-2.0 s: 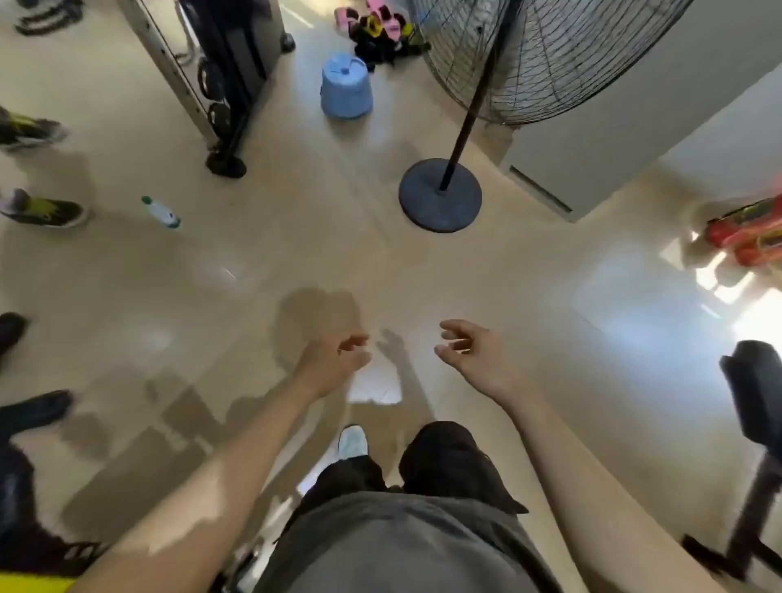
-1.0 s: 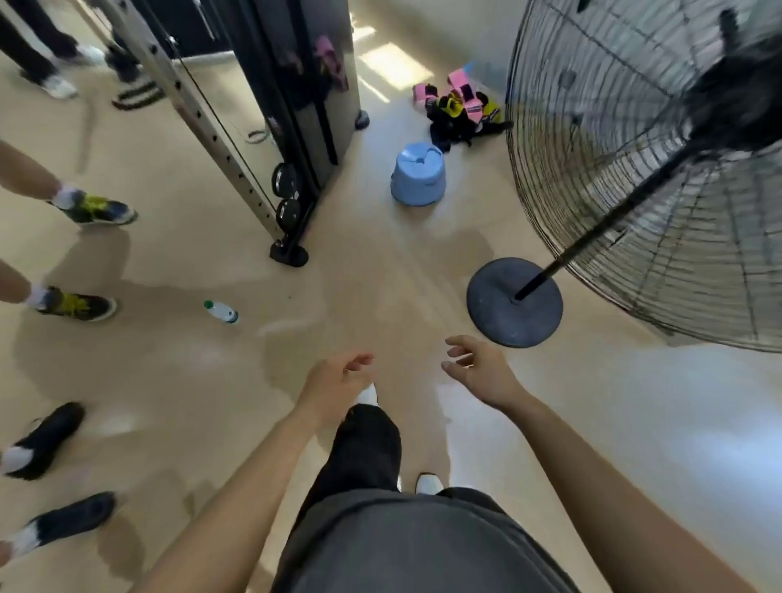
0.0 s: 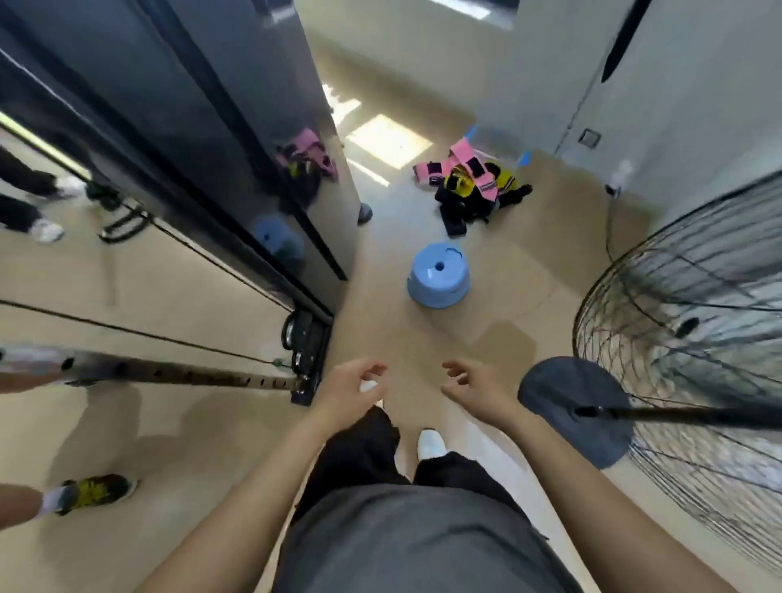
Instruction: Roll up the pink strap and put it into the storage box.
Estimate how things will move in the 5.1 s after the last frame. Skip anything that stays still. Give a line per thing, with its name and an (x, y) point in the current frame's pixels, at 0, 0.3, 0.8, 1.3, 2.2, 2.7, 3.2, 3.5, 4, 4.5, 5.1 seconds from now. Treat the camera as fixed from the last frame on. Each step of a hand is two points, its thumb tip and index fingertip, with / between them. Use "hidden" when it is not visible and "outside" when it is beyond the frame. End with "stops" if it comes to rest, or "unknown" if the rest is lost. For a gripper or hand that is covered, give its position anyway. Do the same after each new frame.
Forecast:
pink wrist strap: (474, 166) (474, 166) (474, 166) (474, 166) (471, 162) (476, 176) (469, 141) (473, 122) (500, 148) (500, 174) (494, 166)
pink wrist strap: (430, 172) (430, 172) (430, 172) (430, 172) (430, 172) (430, 172) (430, 172) (430, 172) (430, 172) (439, 168) (457, 140)
left hand: (385, 384)/(386, 369) (382, 281)/(386, 272) (431, 154)/(437, 152) (454, 82)/(457, 84) (479, 161)/(483, 158) (486, 171)/(488, 167) (473, 129)/(470, 127) (473, 114)/(469, 113) (460, 135)/(459, 134) (433, 165)/(431, 161) (460, 127)/(458, 128)
right hand: (443, 388)/(445, 368) (438, 289)/(442, 276) (473, 174)/(479, 169) (512, 94)/(515, 95) (494, 168)/(497, 167) (494, 189)/(495, 185) (489, 157)/(490, 157) (507, 107)/(509, 107) (496, 104)/(497, 104) (478, 139)/(480, 140) (477, 125)/(478, 127)

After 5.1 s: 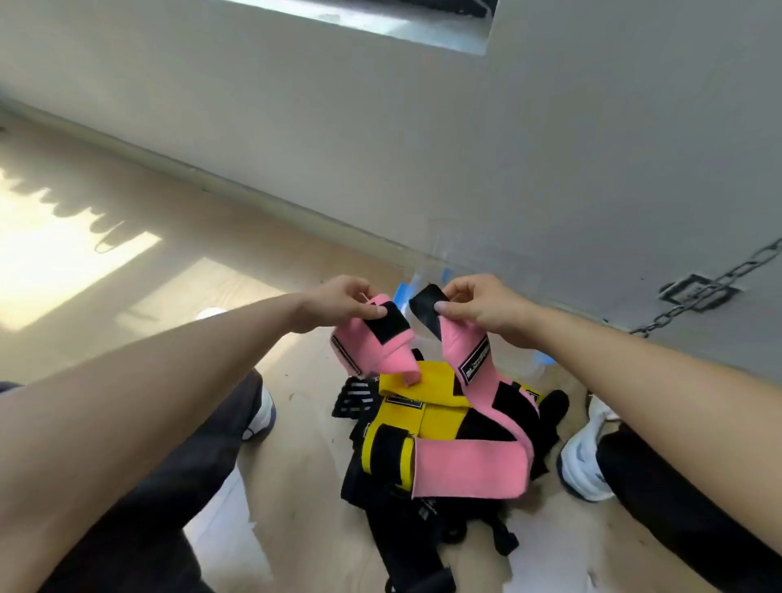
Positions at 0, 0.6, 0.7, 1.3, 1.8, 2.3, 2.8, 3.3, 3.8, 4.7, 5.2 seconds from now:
pink wrist strap: (503, 410) (523, 385) (526, 382) (535, 362) (527, 368) (502, 369) (483, 371) (494, 377) (526, 378) (538, 455) (533, 443)
pink wrist strap: (379, 339) (453, 281) (457, 272) (482, 281) (476, 268) (457, 247) (440, 248) (441, 242) (456, 263) (478, 341) (488, 312)
left hand: (382, 312)/(377, 313) (467, 254)/(465, 230) (474, 247)/(472, 225) (532, 243)/(539, 228) (528, 249)/(521, 231) (502, 232)/(492, 231) (478, 222)/(476, 230) (466, 220)/(471, 231) (470, 215)/(434, 255) (474, 322)/(470, 320) (452, 294)/(451, 293)
right hand: (436, 309)/(438, 311) (541, 243)/(540, 246) (548, 231)/(545, 238) (578, 210)/(577, 201) (544, 216)/(544, 212) (516, 237)/(530, 220) (488, 225)/(501, 220) (493, 229)/(498, 231) (500, 238)/(501, 216) (530, 327)/(514, 320) (538, 298)/(544, 298)

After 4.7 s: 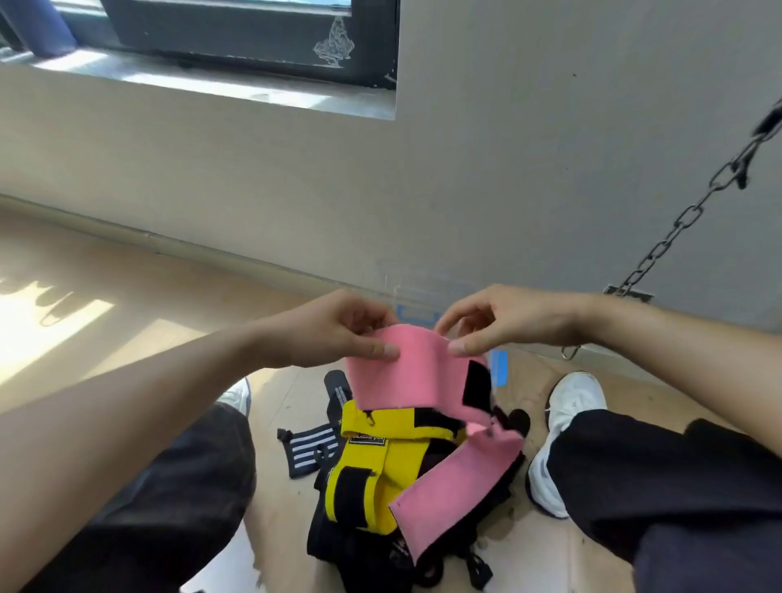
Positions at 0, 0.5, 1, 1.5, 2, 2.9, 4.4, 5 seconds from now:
pink wrist strap: (470, 471) (469, 461) (466, 457) (475, 440) (472, 447) (466, 450) stops
pink wrist strap: (413, 369) (420, 341) (401, 286) (398, 295) (394, 304) (400, 304) (413, 291) (415, 291)
left hand: (398, 351)/(396, 350) (375, 327)/(378, 327) (380, 251)/(377, 261) (386, 244)/(388, 222) (375, 242)/(383, 246) (392, 245)/(398, 253) (401, 255)/(399, 234) (406, 262)/(406, 242)
right hand: (449, 350)/(439, 346) (459, 323)/(465, 322) (404, 287)/(407, 257) (409, 251)/(397, 249) (410, 240)/(403, 239) (411, 266)/(404, 226) (426, 229)/(413, 240) (429, 235)/(414, 233)

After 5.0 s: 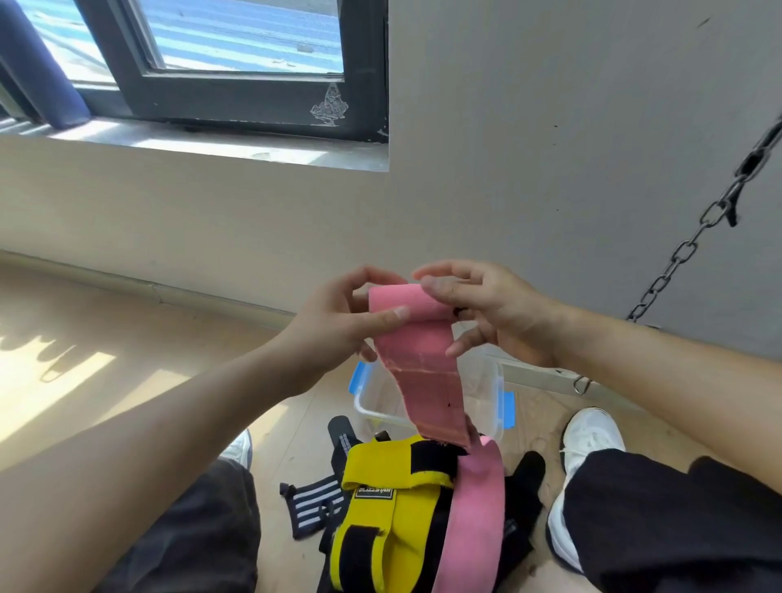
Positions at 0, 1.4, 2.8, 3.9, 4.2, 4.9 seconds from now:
pink wrist strap: (474, 514) (461, 546) (434, 528) (416, 500) (431, 486) (407, 450)
pink wrist strap: (415, 342) (433, 344) (417, 342) (411, 328) (416, 326) (414, 312)
left hand: (405, 314)/(404, 293) (427, 312)/(430, 289) (419, 307)/(428, 302) (412, 304)/(417, 286) (417, 324)/(417, 276) (412, 309)/(421, 286)
right hand: (426, 287)/(412, 283) (454, 305)/(436, 282) (425, 314)/(422, 280) (433, 285)/(417, 285) (428, 297)/(418, 289) (433, 293)/(415, 284)

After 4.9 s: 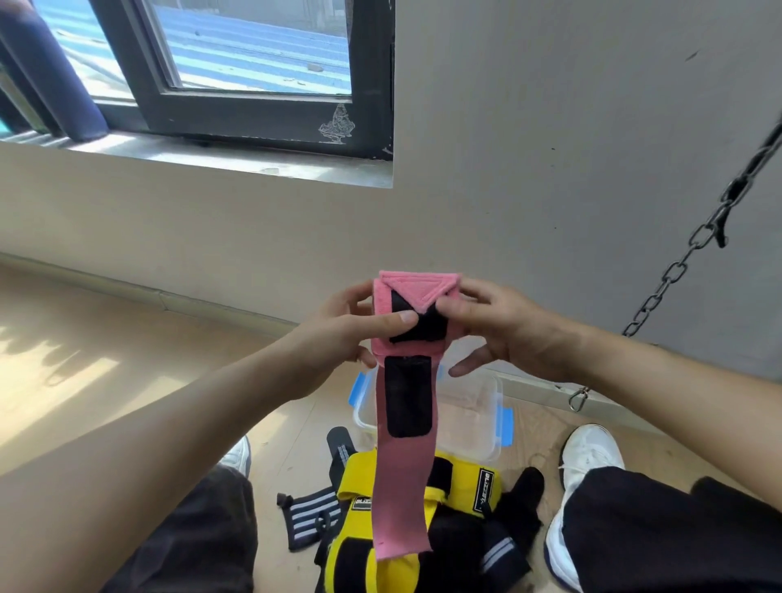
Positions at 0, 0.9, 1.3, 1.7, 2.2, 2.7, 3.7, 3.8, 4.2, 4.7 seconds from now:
pink wrist strap: (403, 459) (421, 404) (423, 380) (422, 373) (410, 362) (426, 340) (419, 339) (418, 339) (413, 334) (426, 318)
pink wrist strap: (413, 324) (417, 321) (415, 309) (417, 305) (408, 302) (421, 301) (420, 305) (418, 305) (416, 309) (424, 302)
left hand: (411, 321)/(420, 300) (413, 315)/(424, 301) (408, 325)/(408, 287) (414, 333)/(425, 303) (410, 324)/(406, 287) (415, 311)/(423, 310) (417, 315)/(424, 304) (412, 299)/(426, 316) (412, 314)/(409, 290) (424, 318)/(414, 275)
right hand: (432, 306)/(414, 297) (439, 343)/(426, 286) (437, 289)/(416, 288) (435, 318)/(424, 283) (433, 315)/(413, 291) (439, 314)/(425, 283) (438, 316)/(422, 295) (436, 323)/(425, 286) (435, 323)/(417, 296) (445, 290)/(424, 306)

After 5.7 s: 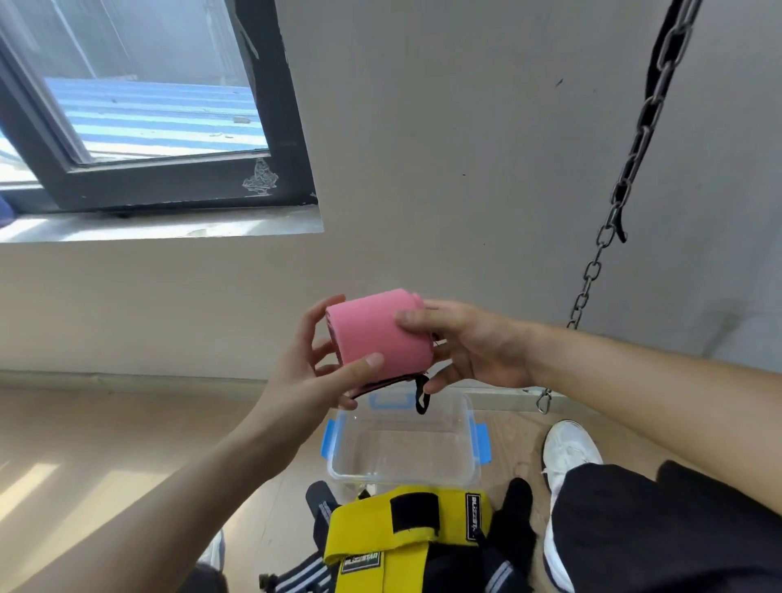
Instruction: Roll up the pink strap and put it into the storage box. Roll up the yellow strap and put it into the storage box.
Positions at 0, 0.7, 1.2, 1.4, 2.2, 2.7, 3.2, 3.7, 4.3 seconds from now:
pink wrist strap: (379, 336) (373, 366) (374, 425) (367, 437) stops
pink wrist strap: (376, 339) (373, 375) (374, 432) (367, 446) stops
yellow wrist strap: (408, 515) (408, 515) (408, 515) (408, 515) (408, 515) (408, 515) (402, 515) (393, 517) (447, 521)
left hand: (379, 362)/(353, 304) (369, 375)/(370, 382) (367, 458)/(355, 431) (366, 474)/(359, 465) (365, 473)/(361, 477) (365, 474)/(361, 479) (384, 524)/(374, 512) outside/(332, 537) (437, 550)/(421, 484)
right hand: (394, 322)/(381, 329) (377, 371)/(381, 345) (377, 432)/(387, 412) (384, 442)/(387, 424) (362, 443)/(384, 432) (384, 446)/(391, 437) (407, 508)/(405, 491) (451, 522)/(447, 517) (460, 518)/(450, 509)

